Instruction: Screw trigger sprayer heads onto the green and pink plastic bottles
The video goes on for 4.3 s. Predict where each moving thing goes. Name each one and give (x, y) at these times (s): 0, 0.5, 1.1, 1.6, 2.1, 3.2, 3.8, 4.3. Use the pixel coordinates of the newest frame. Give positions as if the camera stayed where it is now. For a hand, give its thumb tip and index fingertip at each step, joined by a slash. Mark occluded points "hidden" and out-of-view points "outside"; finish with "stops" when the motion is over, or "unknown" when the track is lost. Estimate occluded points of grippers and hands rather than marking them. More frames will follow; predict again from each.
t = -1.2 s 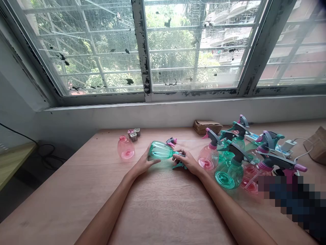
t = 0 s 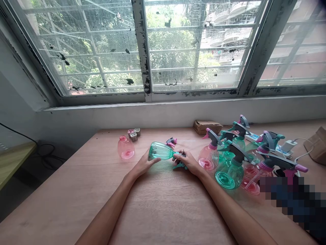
left hand: (161, 158)/(160, 148) (161, 158)/(160, 148) (161, 158)/(159, 145) (162, 159)/(161, 147) (161, 158)/(160, 147) (161, 158)/(159, 145) (160, 157)/(157, 144) (158, 155)/(155, 142)

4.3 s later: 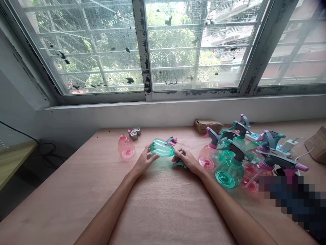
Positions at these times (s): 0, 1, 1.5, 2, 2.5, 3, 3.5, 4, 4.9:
green plastic bottle: (161, 148) (166, 155) (157, 147) (170, 158) (185, 163) (200, 168) stops
gray and teal trigger sprayer head: (181, 157) (187, 160) (178, 143) (180, 147) (192, 149) (206, 152) stops
pink plastic bottle: (126, 146) (126, 146) (126, 146) (126, 146) (126, 146) (126, 146) (129, 144) (143, 146) (145, 146)
gray and pink trigger sprayer head: (172, 140) (172, 140) (172, 140) (172, 140) (172, 140) (172, 140) (167, 142) (176, 133) (161, 144)
left hand: (158, 154)/(156, 142) (165, 165)/(163, 148) (161, 156)/(150, 143) (174, 168)/(167, 151) unknown
right hand: (175, 152)/(175, 155) (179, 149)/(179, 156) (182, 146)/(173, 151) (152, 184)/(147, 179) (151, 191)/(145, 173) (162, 162)/(158, 158) (164, 147)/(170, 139) (175, 135)/(175, 131) (160, 144)/(161, 144)

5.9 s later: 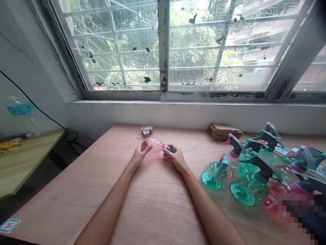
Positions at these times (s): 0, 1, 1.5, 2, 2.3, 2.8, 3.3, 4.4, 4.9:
left hand: (152, 145)/(147, 138) (153, 147)/(149, 137) (154, 148)/(150, 140) (154, 148)/(151, 139) (157, 152)/(151, 138) (157, 152)/(152, 139) (156, 151)/(151, 138) (156, 149)/(153, 142) (156, 150)/(153, 141)

